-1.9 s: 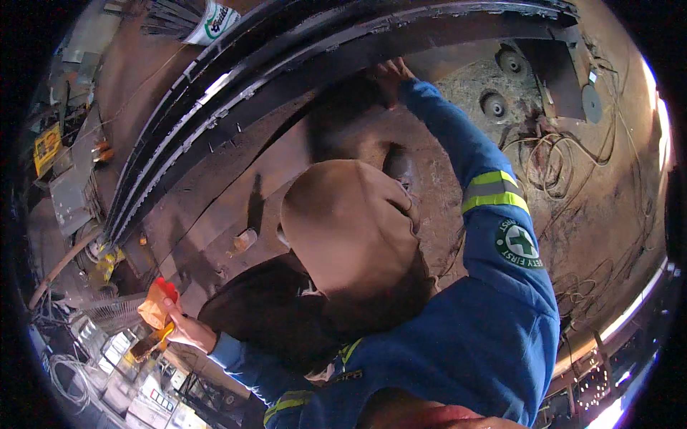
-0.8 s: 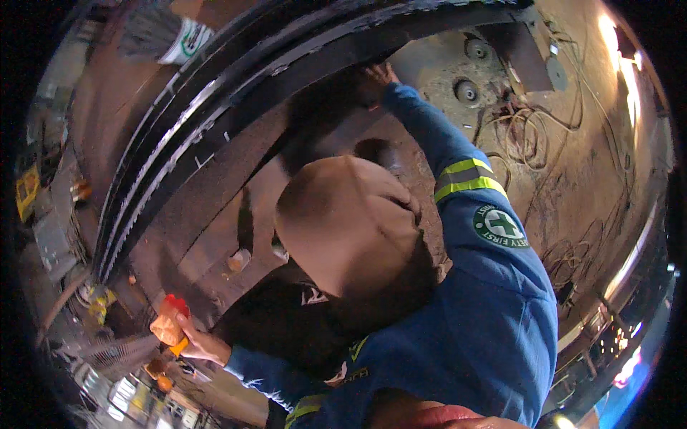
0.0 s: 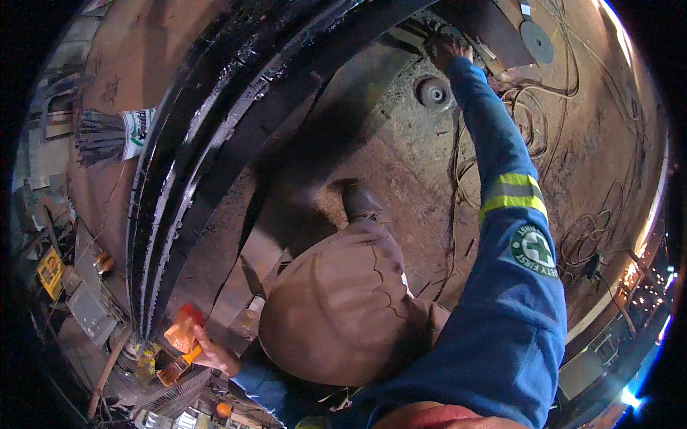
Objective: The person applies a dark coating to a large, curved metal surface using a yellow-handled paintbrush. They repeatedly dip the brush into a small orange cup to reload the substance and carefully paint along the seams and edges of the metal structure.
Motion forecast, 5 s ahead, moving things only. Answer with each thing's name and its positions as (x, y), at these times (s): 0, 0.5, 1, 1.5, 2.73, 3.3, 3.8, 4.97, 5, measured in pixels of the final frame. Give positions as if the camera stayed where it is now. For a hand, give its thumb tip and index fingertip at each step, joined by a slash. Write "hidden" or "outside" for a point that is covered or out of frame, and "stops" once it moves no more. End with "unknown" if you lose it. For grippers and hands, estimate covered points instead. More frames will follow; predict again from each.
yellow-handled paintbrush: (180, 365) (189, 351) (218, 301) (245, 271) (274, 204) (267, 174) (189, 196) (355, 77) (358, 77)
small orange cup: (184, 329) (193, 317) (234, 275) (266, 242) (284, 188) (282, 157) (197, 172) (393, 80) (398, 78)
dark grinding disc: (441, 42) (465, 79) stops
left hand: (195, 325)/(187, 325) (206, 311)/(188, 312) (255, 279)/(230, 266) (287, 246)/(254, 235) (313, 196)/(286, 175) (308, 172)/(279, 135) (230, 192)/(207, 158) (419, 105)/(388, 74) (427, 105)/(398, 75)
right hand: (433, 55)/(436, 38) (335, 112)/(329, 82) (389, 154)/(393, 133) (416, 105)/(424, 82) (472, 232)/(481, 219) (473, 264)/(480, 254) (489, 283)/(498, 289) (496, 126)/(497, 86) (469, 116)/(468, 67)

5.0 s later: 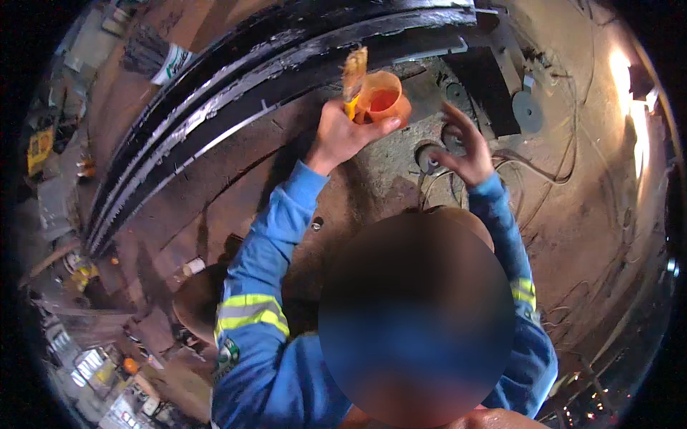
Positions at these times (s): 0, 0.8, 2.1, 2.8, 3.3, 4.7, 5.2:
yellow-handled paintbrush: (353, 86) (401, 131) (398, 132) (375, 45) (397, 100) (379, 95) (386, 94)
small orange cup: (383, 98) (422, 127) (422, 134) (424, 134) (442, 146) (354, 162) (352, 163)
left hand: (397, 124)/(386, 97) (365, 133)/(378, 121) (377, 136)/(378, 130) (348, 68)/(353, 53) (379, 113)/(384, 103) (361, 106)/(368, 97) (365, 101)/(370, 93)
right hand: (443, 160)/(459, 118) (422, 149)/(432, 115) (419, 151)/(433, 126) (414, 149)/(430, 129) (429, 157)/(447, 142) (367, 175)/(359, 148) (364, 177)/(355, 149)

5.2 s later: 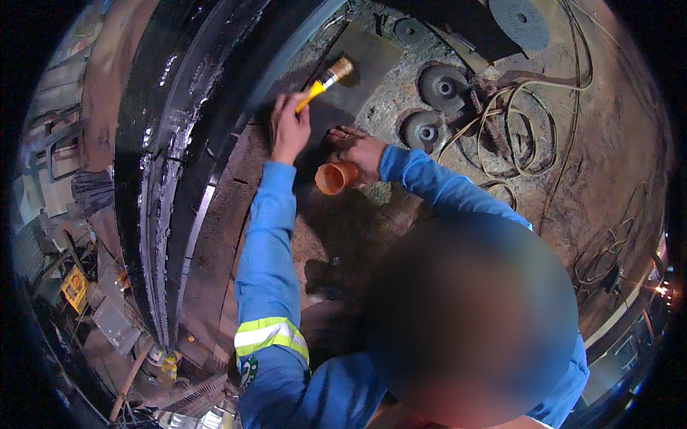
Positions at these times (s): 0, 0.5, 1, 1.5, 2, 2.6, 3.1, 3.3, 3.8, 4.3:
yellow-handled paintbrush: (323, 84) (326, 59) (338, 50) (331, 47) (390, 90) (361, 79) (365, 60) (350, 94) (333, 116) (301, 93)
left hand: (306, 107)/(305, 95) (313, 80)/(314, 68) (327, 73)/(327, 57) (317, 72)/(319, 58) (368, 103)/(372, 90) (340, 97)/(345, 85) (352, 85)/(353, 73) (329, 111)/(333, 100) (314, 133)/(316, 119) (294, 119)/(292, 106)

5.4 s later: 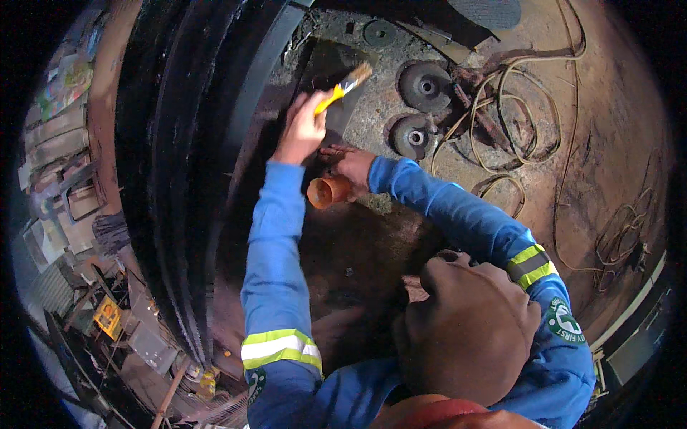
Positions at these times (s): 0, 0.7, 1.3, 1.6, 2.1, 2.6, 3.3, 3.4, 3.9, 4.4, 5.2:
yellow-handled paintbrush: (342, 88) (359, 71) (334, 73) (329, 68) (327, 115) (331, 103) (305, 134) (300, 115) (298, 129) (320, 145) (333, 95)
left hand: (324, 111)/(328, 93) (339, 95)/(346, 77) (327, 96)/(325, 81) (318, 86)/(316, 70) (311, 136)/(314, 122) (317, 127)/(319, 111) (296, 160)/(295, 143) (292, 142)/(288, 127) (293, 153)/(288, 139) (304, 164)/(306, 148) (321, 114)/(324, 99)

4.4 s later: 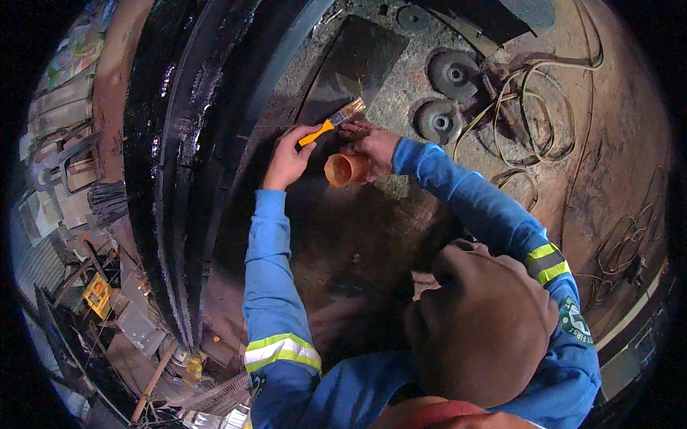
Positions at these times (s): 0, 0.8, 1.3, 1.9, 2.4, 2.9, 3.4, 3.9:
yellow-handled paintbrush: (331, 123) (350, 72) (354, 78) (314, 132) (322, 191) (338, 179) (322, 190) (226, 187)
left hand: (313, 143)/(316, 125) (336, 90)/(341, 74) (336, 100)/(340, 84) (300, 154)/(301, 139) (298, 212)/(307, 198) (327, 194)/(336, 180) (310, 214)/(307, 199) (235, 237)/(216, 222)

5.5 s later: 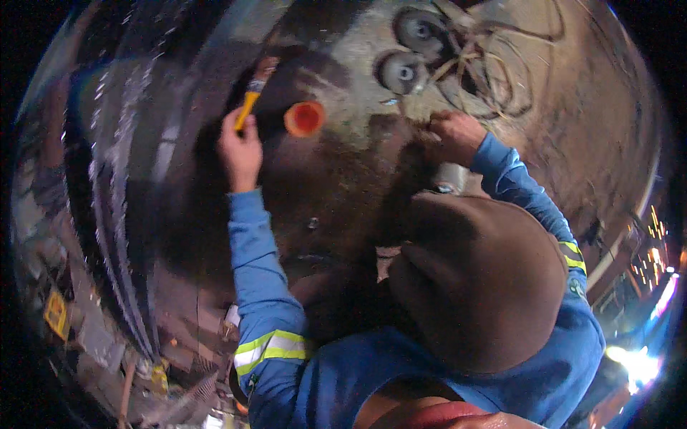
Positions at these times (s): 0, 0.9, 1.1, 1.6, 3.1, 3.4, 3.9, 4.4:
yellow-handled paintbrush: (253, 93) (274, 85) (270, 72) (274, 70) (266, 61) (260, 69) (280, 89) (306, 48)
left hand: (249, 116)/(239, 109) (261, 103)/(257, 92) (257, 96)/(256, 82) (263, 92)/(264, 78) (257, 81)/(255, 69) (249, 91)/(247, 81) (261, 99)/(265, 88) (286, 63)/(289, 52)
right hand: (427, 143)/(412, 116) (519, 232)/(503, 213) (517, 185)/(491, 169) (368, 97)/(341, 70) (290, 164)/(278, 144) stops

